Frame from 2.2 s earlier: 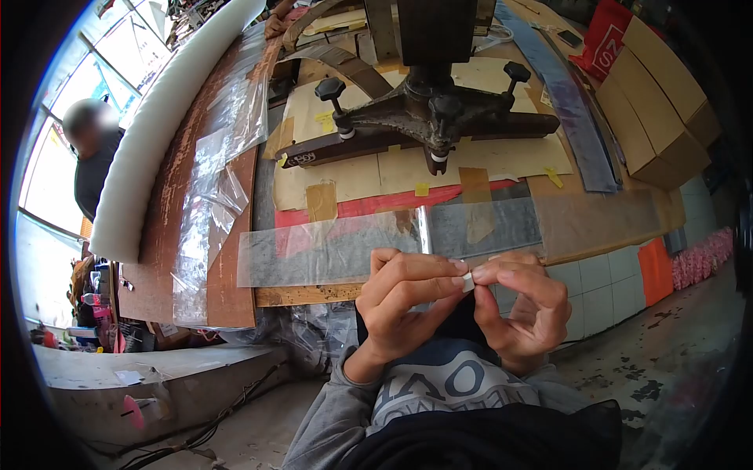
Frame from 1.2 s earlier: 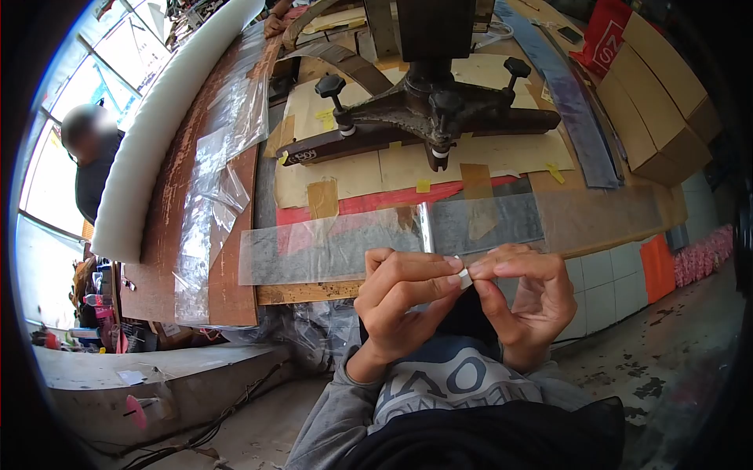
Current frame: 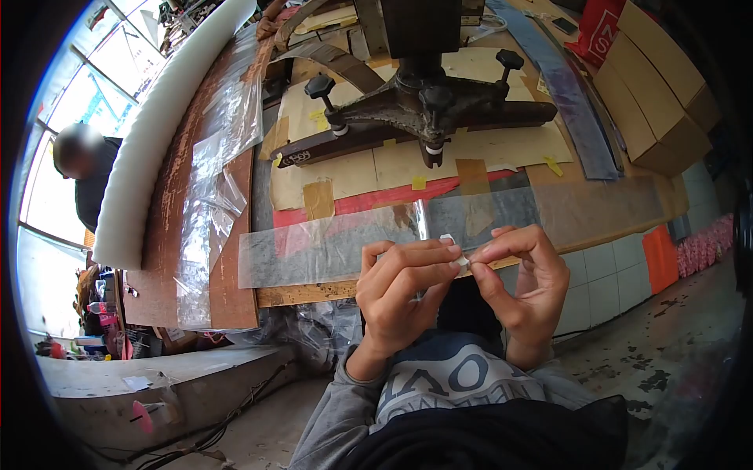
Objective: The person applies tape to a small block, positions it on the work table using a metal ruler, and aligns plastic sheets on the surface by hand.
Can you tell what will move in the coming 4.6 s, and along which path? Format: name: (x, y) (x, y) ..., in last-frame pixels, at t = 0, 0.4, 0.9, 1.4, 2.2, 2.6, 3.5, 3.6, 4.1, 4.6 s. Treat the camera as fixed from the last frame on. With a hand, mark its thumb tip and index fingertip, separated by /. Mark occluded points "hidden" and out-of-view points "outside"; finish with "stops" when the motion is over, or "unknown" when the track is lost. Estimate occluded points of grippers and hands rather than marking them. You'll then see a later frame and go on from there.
small whitish block: (458, 255) (453, 249) (430, 244) (347, 266) (274, 303) (311, 320) (375, 338) (376, 337) (371, 334) (304, 289)
long metal ruler: (601, 116) (601, 116) (601, 116) (601, 116) (605, 107) (633, 197) (580, 300) (575, 298) (505, 428) (429, 417)
white tape backing strip: hidden hidden (476, 242) (535, 199) stops
left hand: (454, 269)/(453, 266) (452, 267)/(452, 266) (419, 255)/(398, 237) (337, 272)/(324, 264) (269, 313)/(257, 310) (307, 327)/(292, 318) (369, 344)/(356, 334) (369, 342)/(357, 332) (365, 339)/(352, 329) (297, 293)/(283, 280)
right hand: (479, 266)/(488, 253) (474, 263)/(483, 235) (500, 237)/(505, 227) (587, 204)/(586, 197) (614, 136)/(623, 139) (595, 277)/(595, 274) (541, 339)/(542, 348) (538, 338)/(539, 347) (519, 410)/(538, 365) (452, 378)/(461, 336)

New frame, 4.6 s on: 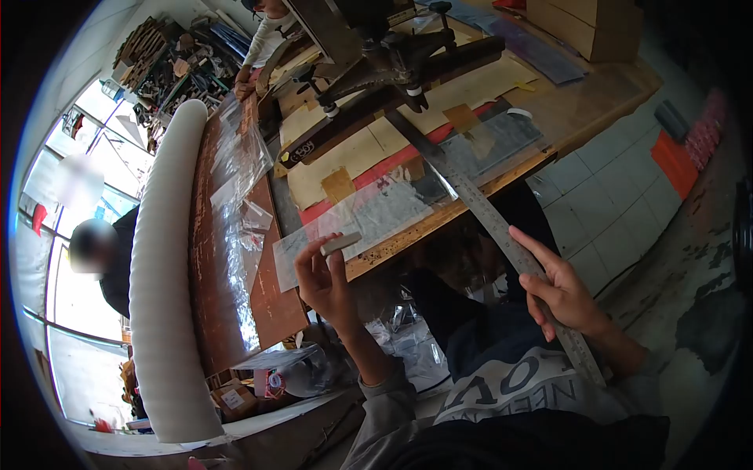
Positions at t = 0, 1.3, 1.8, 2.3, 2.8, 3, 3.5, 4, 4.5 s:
small whitish block: (341, 243) (329, 230) stops
long metal ruler: (508, 239) (437, 180) stops
left hand: (336, 250)/(318, 239) (327, 238)/(314, 232) stops
right hand: (525, 279)/(512, 234) (509, 277)/(502, 233) stops

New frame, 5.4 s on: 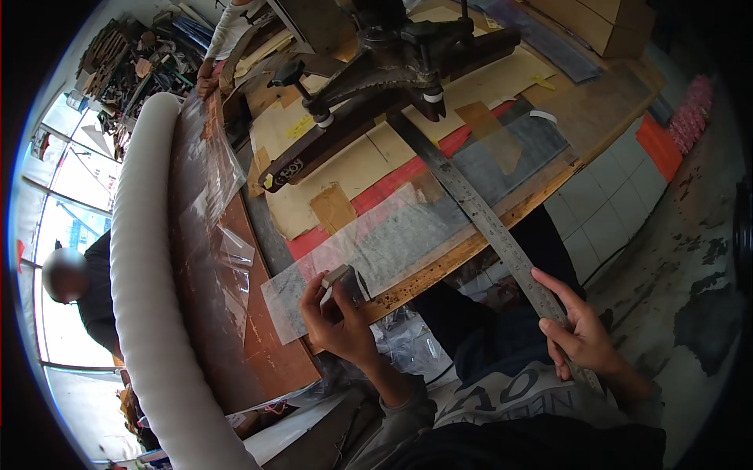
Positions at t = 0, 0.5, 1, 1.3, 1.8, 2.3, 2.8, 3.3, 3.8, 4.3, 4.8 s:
small whitish block: (337, 274) (337, 274) (336, 273) (343, 277) (232, 148) (277, 105) (312, 97) (345, 92) (357, 92) (363, 93) (370, 93)
long metal ruler: (502, 243) (502, 242) (503, 241) (500, 236) (490, 224) (469, 201) (457, 165) (486, 173) (502, 193) (495, 189) (493, 190)
left hand: (333, 282)/(317, 277) (333, 284)/(317, 277) (334, 283)/(317, 276) (339, 284)/(318, 274) (217, 153)/(212, 135) (277, 116)/(276, 105) (341, 95)/(345, 92) (343, 91)/(347, 84) (356, 100)/(355, 90) (358, 102)/(357, 97) (367, 110)/(365, 101)
right hand: (545, 324)/(535, 275) (545, 325)/(535, 276) (546, 324)/(537, 275) (546, 325)/(537, 276) (543, 328)/(536, 275) (512, 280)/(509, 228) (491, 240)/(504, 197) (500, 255)/(510, 202) (508, 264)/(507, 207) (503, 244)/(504, 203) (501, 244)/(504, 200)

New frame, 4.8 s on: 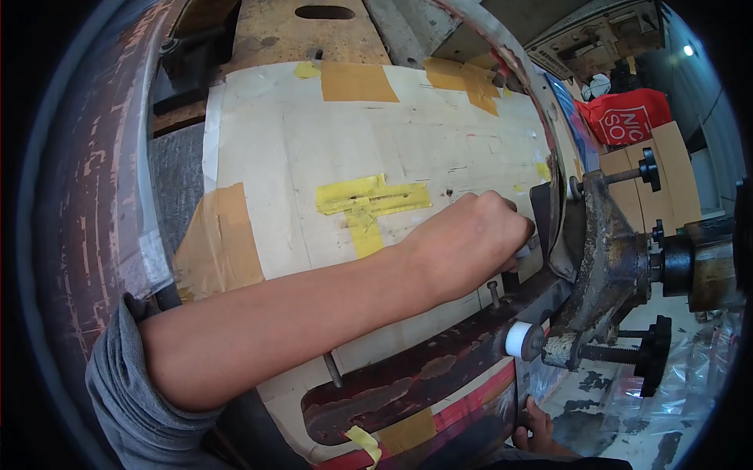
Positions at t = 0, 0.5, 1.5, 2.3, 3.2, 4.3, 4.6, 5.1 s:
left hand: (502, 264)/(503, 242) (491, 264)/(513, 244) (503, 247)/(504, 240) (497, 246)/(498, 240) (498, 244)/(501, 239) stops

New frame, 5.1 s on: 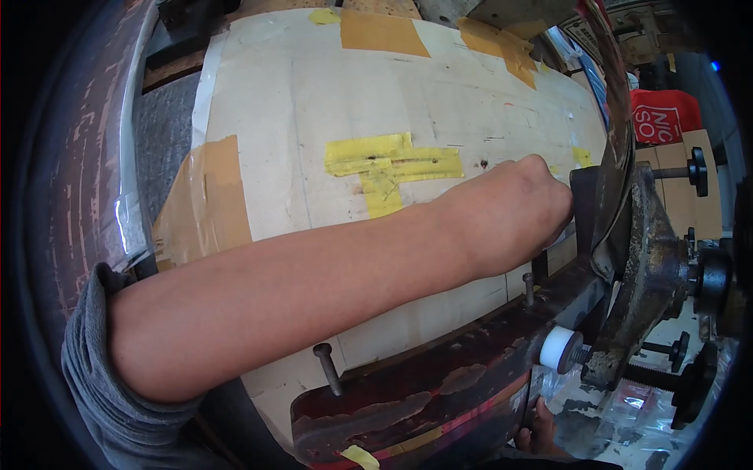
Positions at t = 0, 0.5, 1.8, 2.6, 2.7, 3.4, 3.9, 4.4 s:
long metal ruler: (535, 383) (536, 354) (506, 387) (561, 399) (583, 383) (618, 209) (640, 238) (640, 238)
left hand: (536, 228)/(539, 225) (531, 235)/(541, 231) (478, 215)/(500, 191) outside outside outside outside outside
right hand: (522, 434)/(545, 400) (521, 426)/(545, 395) (522, 431)/(550, 401) (569, 429)/(589, 406) (588, 419)/(606, 395) (631, 193)/(635, 167) (619, 329)/(625, 313) (621, 358)/(628, 346)

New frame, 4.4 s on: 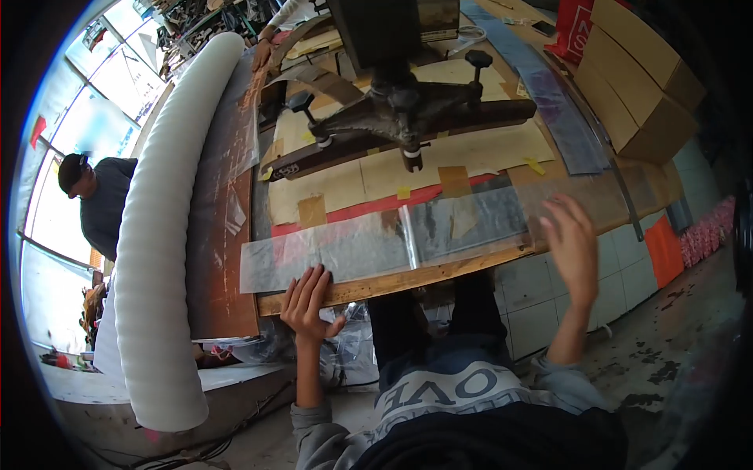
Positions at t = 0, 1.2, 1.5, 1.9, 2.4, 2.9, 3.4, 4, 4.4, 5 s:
left hand: (343, 296)/(326, 274) (427, 331)/(426, 325) (406, 304)/(404, 297) (399, 269)/(397, 262) (400, 261)/(399, 252) (442, 332)/(454, 314) (383, 231)/(376, 208) (387, 232)/(383, 206) (388, 234)/(387, 210) (386, 216)/(381, 206)
right hand: (551, 218)/(553, 202) (400, 224)/(397, 207) (401, 226)/(396, 208) (401, 224)/(394, 208) (399, 223)/(390, 203) (402, 226)/(393, 208) (397, 221)/(397, 208) (399, 223)/(399, 213) (399, 224)/(398, 208) (404, 216)/(401, 205)

